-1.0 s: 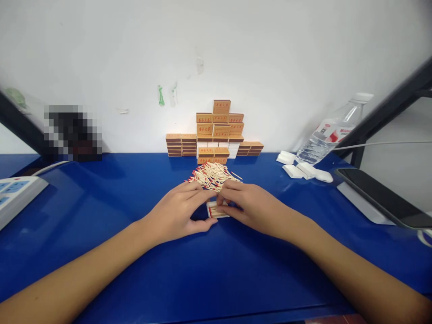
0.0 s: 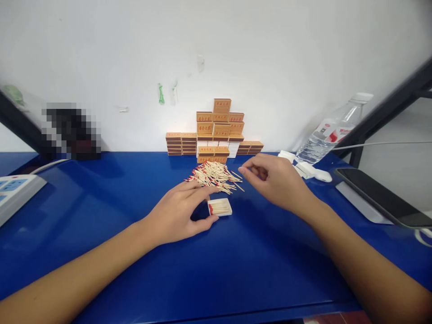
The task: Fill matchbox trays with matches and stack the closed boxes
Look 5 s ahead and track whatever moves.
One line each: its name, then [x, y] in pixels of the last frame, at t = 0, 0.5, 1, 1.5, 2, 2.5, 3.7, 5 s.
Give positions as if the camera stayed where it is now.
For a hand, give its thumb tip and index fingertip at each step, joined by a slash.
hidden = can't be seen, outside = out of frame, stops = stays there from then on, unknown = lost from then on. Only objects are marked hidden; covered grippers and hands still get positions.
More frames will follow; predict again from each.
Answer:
small bunch of red-tipped matches: [231, 186] [229, 187] [231, 183] [217, 197] [218, 204] [217, 206] stops
right hand: [241, 171]/[242, 177] [231, 188]/[231, 187] [237, 182]/[241, 187] [223, 200]/[226, 203] [223, 199]/[222, 204] [224, 204]/[226, 207] [218, 204]/[219, 205] [223, 205]/[222, 208]

